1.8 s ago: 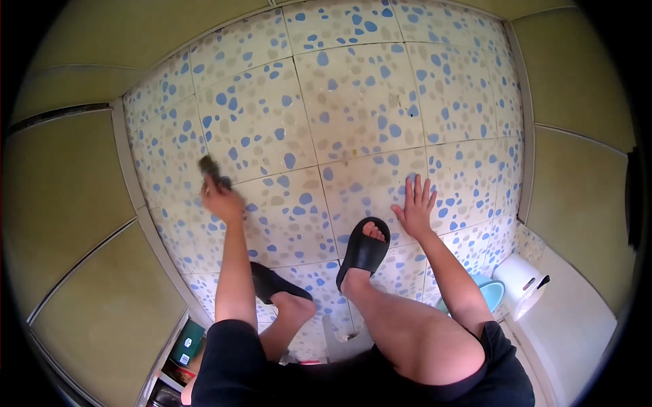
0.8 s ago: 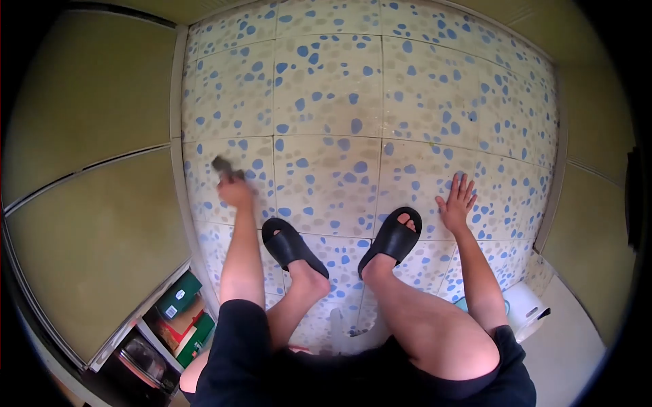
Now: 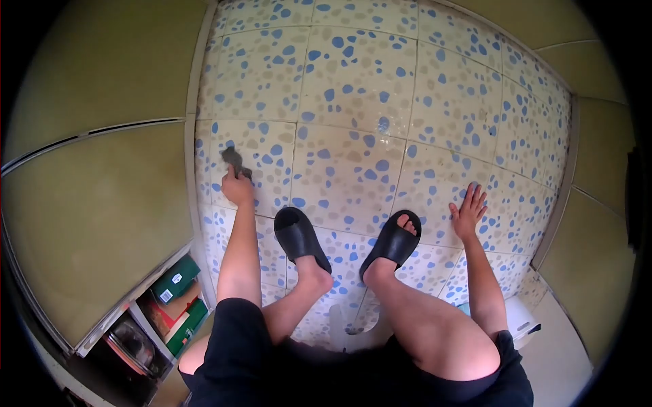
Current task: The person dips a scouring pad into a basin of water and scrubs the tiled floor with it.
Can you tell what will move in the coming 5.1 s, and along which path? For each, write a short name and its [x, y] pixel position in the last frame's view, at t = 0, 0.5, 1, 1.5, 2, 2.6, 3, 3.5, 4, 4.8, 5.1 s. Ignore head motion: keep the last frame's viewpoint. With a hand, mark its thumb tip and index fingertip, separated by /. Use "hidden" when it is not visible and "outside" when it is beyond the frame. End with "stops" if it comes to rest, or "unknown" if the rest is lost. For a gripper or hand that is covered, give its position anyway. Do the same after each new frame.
dark scouring pad: [235, 161] [378, 150] [238, 176] [358, 179] [269, 189] [213, 216] [230, 205] [255, 164] [202, 206] [211, 222] [275, 195]
left hand: [240, 173]/[231, 163] [367, 167]/[371, 149] [245, 189]/[234, 179] [347, 196]/[348, 181] [276, 202]/[272, 195] [222, 223]/[211, 219] [235, 221]/[226, 210] [253, 180]/[251, 167] [207, 214]/[198, 209] [219, 231]/[212, 224] [285, 210]/[279, 195]

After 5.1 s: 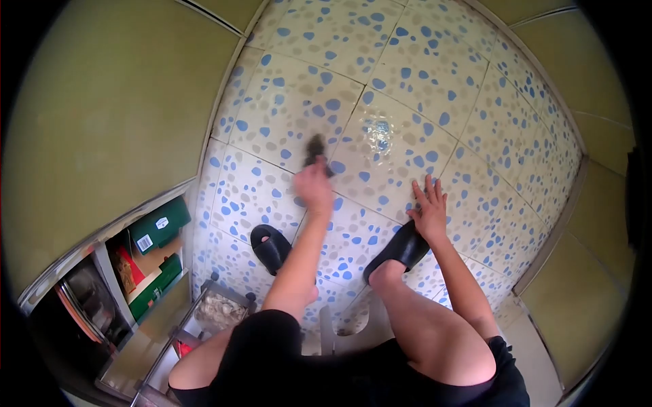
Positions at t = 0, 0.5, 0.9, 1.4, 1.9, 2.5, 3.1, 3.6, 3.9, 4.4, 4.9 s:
dark scouring pad: [316, 152] [251, 142] [367, 143] [291, 142] [418, 172] [296, 134] [221, 135] [361, 92] [231, 92] [315, 46] [218, 129]
left hand: [319, 172]/[321, 153] [257, 157]/[247, 144] [361, 165]/[363, 143] [293, 157]/[285, 141] [408, 188]/[414, 171] [299, 151]/[296, 136] [224, 146]/[214, 136] [348, 104]/[353, 90] [235, 105]/[227, 92] [304, 70]/[306, 48] [222, 146]/[214, 130]
right hand: [415, 213]/[414, 182] [412, 213]/[416, 182] [412, 212]/[416, 181] [413, 213]/[416, 182] [411, 210]/[431, 176] [410, 212]/[427, 176] [425, 196]/[437, 163] [429, 191]/[448, 154] [430, 191]/[447, 155] [429, 191]/[447, 155] [431, 179]/[448, 143]

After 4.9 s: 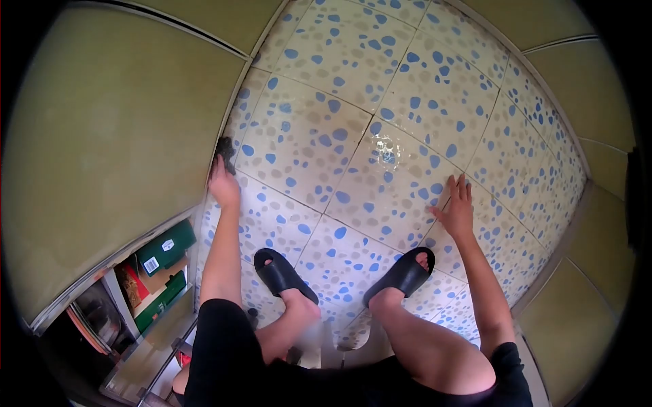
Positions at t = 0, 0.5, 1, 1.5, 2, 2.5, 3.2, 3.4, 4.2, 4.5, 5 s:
dark scouring pad: [224, 152] [384, 111] [224, 182] [361, 201] [218, 234] [254, 198] [241, 157] [210, 203] [322, 154] [221, 176] [423, 179]
left hand: [227, 169]/[219, 152] [372, 134]/[377, 113] [232, 198]/[223, 186] [347, 224]/[352, 205] [229, 242]/[219, 238] [251, 216]/[248, 201] [240, 178]/[233, 161] [216, 216]/[207, 202] [312, 177]/[314, 157] [230, 186]/[215, 173] [407, 193]/[417, 176]
right hand: [435, 211]/[454, 176] [433, 211]/[451, 176] [432, 210]/[452, 176] [432, 210]/[451, 176] [432, 209]/[450, 175] [432, 210]/[450, 176] [405, 238]/[405, 207] [407, 240]/[406, 212] [400, 248]/[398, 220] [396, 254]/[396, 225] [397, 252]/[396, 225]

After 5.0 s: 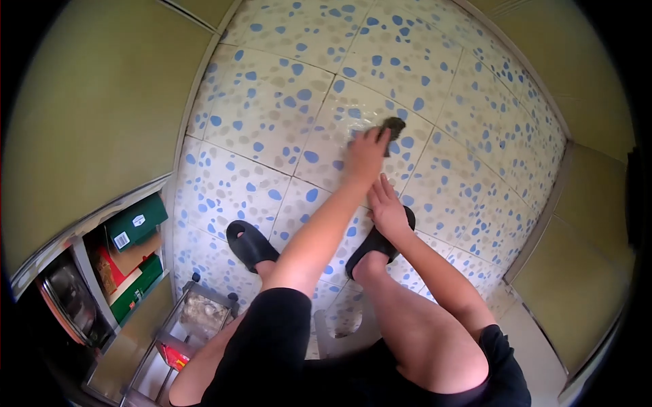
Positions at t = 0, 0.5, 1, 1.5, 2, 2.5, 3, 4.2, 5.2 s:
dark scouring pad: [391, 130] [305, 142] [288, 155] [341, 167] [211, 198] [336, 186] [273, 184] [248, 214] [328, 184]
left hand: [377, 146]/[385, 129] [309, 164]/[305, 142] [291, 174]/[285, 154] [337, 188]/[338, 169] [220, 212]/[209, 199] [331, 205]/[331, 188] [275, 203]/[269, 186] [260, 227]/[248, 217] [332, 204]/[325, 186]
right hand: [374, 212]/[369, 182] [416, 186]/[431, 165] [430, 215]/[446, 196] [426, 223]/[436, 196] [424, 221]/[436, 193] stops

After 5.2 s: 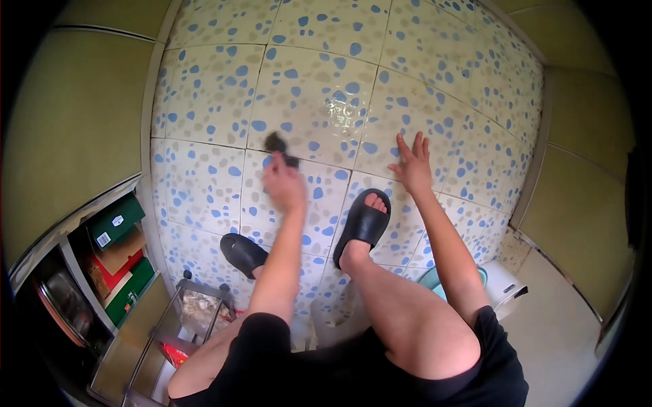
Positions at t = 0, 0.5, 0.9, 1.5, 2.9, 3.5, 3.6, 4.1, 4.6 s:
dark scouring pad: [279, 148] [245, 132] [352, 194] [329, 165] [222, 206] [244, 138] [192, 152] [304, 77] [208, 83]
left hand: [288, 167]/[276, 150] [250, 153]/[242, 136] [333, 211]/[345, 195] [314, 185]/[320, 164] [234, 216]/[221, 209] [247, 160]/[241, 143] [200, 166]/[190, 156] [297, 101]/[298, 81] [216, 99]/[207, 83]
right hand: [391, 167]/[399, 135] [391, 166]/[400, 135] [391, 165]/[400, 135] [391, 166]/[400, 135] [391, 166]/[399, 134] [396, 169]/[400, 140] [398, 173]/[400, 144] [387, 158]/[393, 135] [404, 170]/[415, 149]

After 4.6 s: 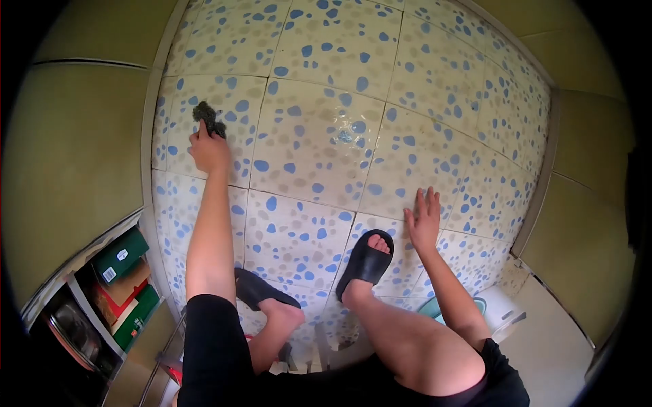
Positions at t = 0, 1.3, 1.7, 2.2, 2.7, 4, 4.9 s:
dark scouring pad: [208, 118] [324, 59] [338, 139] [367, 166] [333, 195] [339, 129] [198, 141]
left hand: [217, 135]/[207, 118] [318, 78]/[320, 64] [329, 162]/[336, 139] [370, 186]/[365, 164] [290, 208]/[260, 186] [289, 205]/[256, 189] [289, 205]/[247, 192]
right hand: [408, 211]/[421, 189] [414, 221]/[430, 195] [415, 221]/[431, 196] [415, 208]/[428, 189] [341, 223]/[334, 207] [352, 156]/[342, 142] [217, 150]/[212, 146]

